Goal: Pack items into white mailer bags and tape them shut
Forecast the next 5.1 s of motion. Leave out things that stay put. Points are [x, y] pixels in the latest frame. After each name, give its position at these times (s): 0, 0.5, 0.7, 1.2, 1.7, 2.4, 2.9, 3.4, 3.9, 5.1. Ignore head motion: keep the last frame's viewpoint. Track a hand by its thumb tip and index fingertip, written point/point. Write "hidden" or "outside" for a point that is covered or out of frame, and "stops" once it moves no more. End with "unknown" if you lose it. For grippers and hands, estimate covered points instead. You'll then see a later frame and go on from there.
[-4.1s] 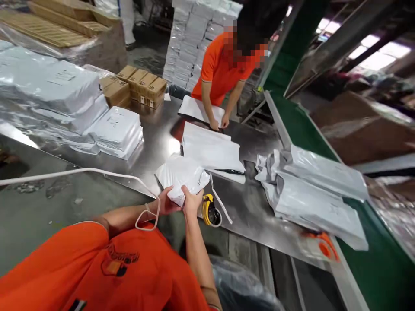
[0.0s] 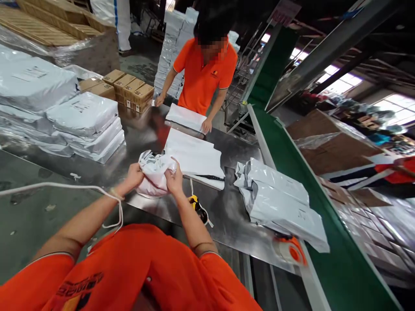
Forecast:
white mailer parcel: [156, 173] [154, 176] [153, 178] [152, 176] [155, 175] [149, 175] [154, 179] [149, 184] stops
yellow tape dispenser: [197, 208] [197, 208] [197, 208] [197, 208] [197, 208] [197, 208] [194, 213] [168, 172] [170, 176] [168, 179]
left hand: [150, 168]/[147, 163] [158, 173]/[154, 168] [157, 170]/[150, 175] [153, 172]/[148, 155] [156, 170]/[148, 176] [156, 168]/[157, 163] [157, 171]/[158, 168] [157, 173]/[157, 171] [153, 155]/[152, 165] [136, 160]/[135, 159]
right hand: [163, 167]/[166, 160] [163, 159]/[164, 161] [168, 166]/[172, 156] [161, 165]/[159, 165] [168, 169]/[170, 163] [162, 176]/[162, 175] [191, 214]/[196, 219] [178, 181]/[179, 181] [177, 183]/[176, 183] [171, 179]/[173, 181]

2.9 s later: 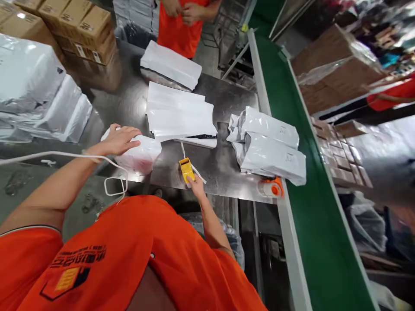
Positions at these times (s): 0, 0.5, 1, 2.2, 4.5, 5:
white mailer parcel: [134, 150] [130, 158] [129, 159] [129, 159] [141, 157] [137, 154]
yellow tape dispenser: [187, 171] [142, 140] [144, 145] [139, 147] [183, 182] [183, 180]
left hand: [135, 141]/[137, 136] [136, 144]/[136, 141] [120, 124]/[124, 136] [107, 134]/[106, 132] [118, 157]/[135, 141] [159, 181]/[173, 157]
right hand: [183, 175]/[188, 178] [156, 150]/[160, 148] [157, 152]/[159, 151] [150, 148]/[155, 150] [183, 187]/[192, 193] [183, 183]/[186, 184]

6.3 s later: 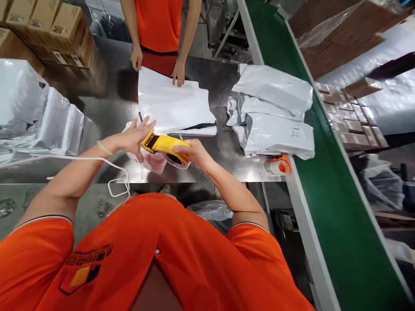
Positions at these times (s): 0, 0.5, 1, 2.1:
white mailer parcel: [147, 153] [131, 152] [111, 153] [158, 160]
yellow tape dispenser: [167, 147] [180, 166] [131, 148] [195, 193]
left hand: [143, 164]/[153, 125] [115, 157]/[118, 134] [89, 160]/[70, 139] [160, 172]/[171, 159]
right hand: [169, 149]/[177, 153] [185, 171]/[195, 172] [132, 146]/[142, 147] [194, 194]/[204, 200]

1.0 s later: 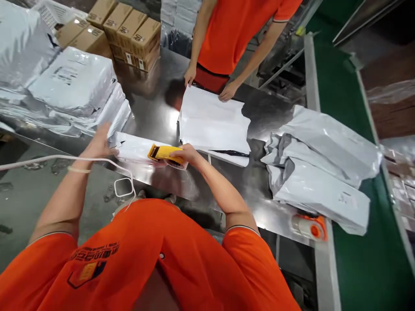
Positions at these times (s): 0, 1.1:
white mailer parcel: [143, 150] [183, 172]
yellow tape dispenser: [167, 155] [209, 221]
left hand: [124, 151]/[116, 127] [181, 184]/[195, 175]
right hand: [168, 153]/[176, 156] [208, 221]/[217, 232]

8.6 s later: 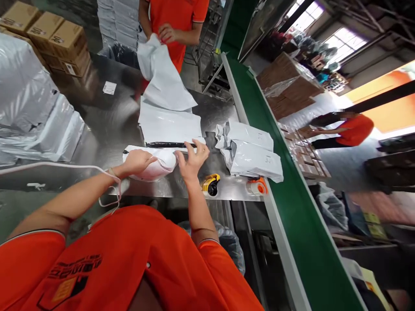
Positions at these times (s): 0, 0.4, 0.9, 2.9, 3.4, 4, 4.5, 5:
yellow tape dispenser: [211, 185] [211, 185] [211, 185] [169, 158] [173, 162] stops
left hand: [158, 158]/[147, 166] [158, 161]/[150, 164] [155, 164]/[150, 165] [154, 143]/[159, 140] [165, 148]/[157, 153] [122, 118]/[122, 127] [143, 148]/[137, 152] [140, 150]/[135, 150]
right hand: [170, 151]/[174, 146] [153, 158]/[155, 165] [161, 156]/[162, 157] [177, 168]/[177, 168] [178, 172]/[178, 173] [176, 173]/[179, 174] [174, 169]/[178, 171] [174, 169]/[177, 171]

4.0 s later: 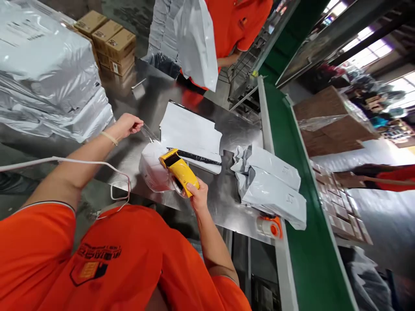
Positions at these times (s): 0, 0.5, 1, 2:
left hand: [147, 116]/[144, 124] [157, 149]/[150, 150] [154, 150]/[149, 149] [133, 148]/[131, 146]

